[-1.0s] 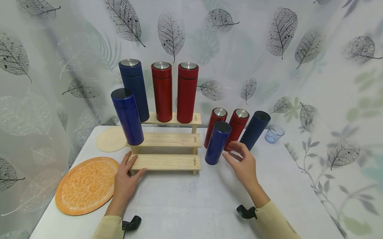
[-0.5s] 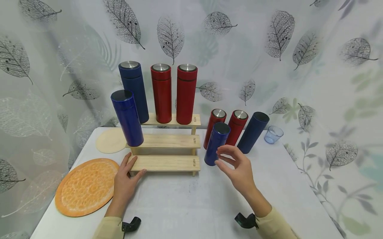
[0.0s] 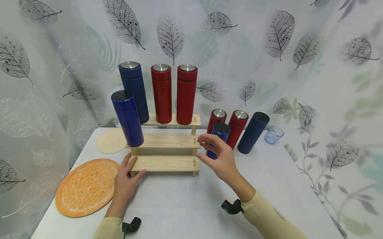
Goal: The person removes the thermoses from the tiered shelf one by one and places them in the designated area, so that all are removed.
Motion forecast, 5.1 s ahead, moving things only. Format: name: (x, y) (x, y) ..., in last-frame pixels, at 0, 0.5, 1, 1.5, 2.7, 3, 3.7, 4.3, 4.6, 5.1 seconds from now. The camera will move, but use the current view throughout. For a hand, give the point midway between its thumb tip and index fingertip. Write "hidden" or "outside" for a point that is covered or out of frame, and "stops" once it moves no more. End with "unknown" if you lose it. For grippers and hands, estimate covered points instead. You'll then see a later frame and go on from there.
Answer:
glossy blue thermos: (128, 119) (128, 119) (128, 119) (128, 119) (128, 119) (128, 119) (128, 119) (128, 119) (129, 121) (136, 122)
right hand: (200, 145) (183, 135) (172, 127) (162, 122) (138, 120) (137, 121) (135, 121) (134, 121) (136, 122) (143, 123)

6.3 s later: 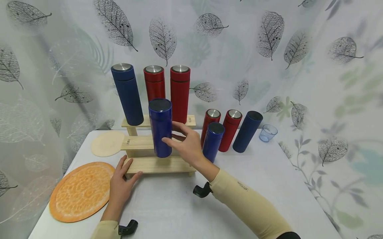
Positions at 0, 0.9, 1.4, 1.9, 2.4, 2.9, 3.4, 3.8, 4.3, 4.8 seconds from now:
glossy blue thermos: (162, 129) (186, 135) (203, 138) (223, 140) (236, 138) (241, 136) (237, 139) (234, 141) (232, 145) (232, 146)
right hand: (167, 130) (192, 137) (210, 141) (230, 144) (243, 142) (246, 140) (243, 142) (240, 144) (238, 146) (238, 148)

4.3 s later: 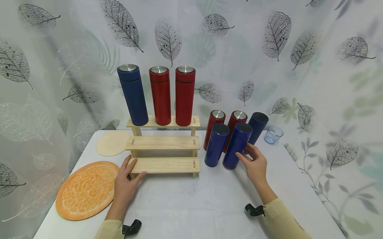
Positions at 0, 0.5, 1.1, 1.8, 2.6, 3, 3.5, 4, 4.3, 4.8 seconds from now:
right hand: (243, 148) (243, 150) (243, 150) (243, 149) (247, 157) (245, 156) (243, 134) (231, 118) (226, 112) (214, 102)

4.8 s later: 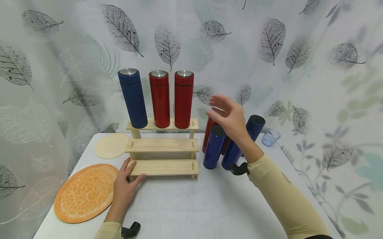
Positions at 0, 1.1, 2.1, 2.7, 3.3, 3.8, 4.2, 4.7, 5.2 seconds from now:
red thermos with silver top: (183, 100) (183, 100) (183, 100) (184, 100) (185, 102) (190, 108) (194, 113) (201, 121) (210, 127)
right hand: (212, 104) (194, 98) (186, 97) (187, 98) (189, 100) (194, 106) (198, 112) (205, 121) (214, 127)

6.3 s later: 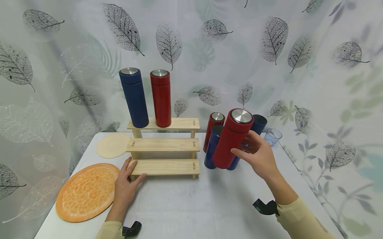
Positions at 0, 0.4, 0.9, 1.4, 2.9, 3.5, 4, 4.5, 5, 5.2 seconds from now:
red thermos with silver top: (232, 139) (239, 145) (252, 147) (254, 147) (258, 145) stops
right hand: (237, 139) (245, 143) (255, 146) (261, 146) (265, 146) stops

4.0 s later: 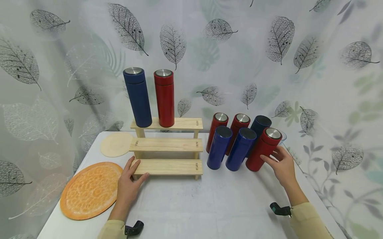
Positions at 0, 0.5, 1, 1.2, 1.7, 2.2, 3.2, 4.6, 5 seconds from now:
right hand: (267, 149) (268, 149) (268, 149) (268, 149) (273, 150) (276, 155) (261, 138) (220, 119) (210, 115)

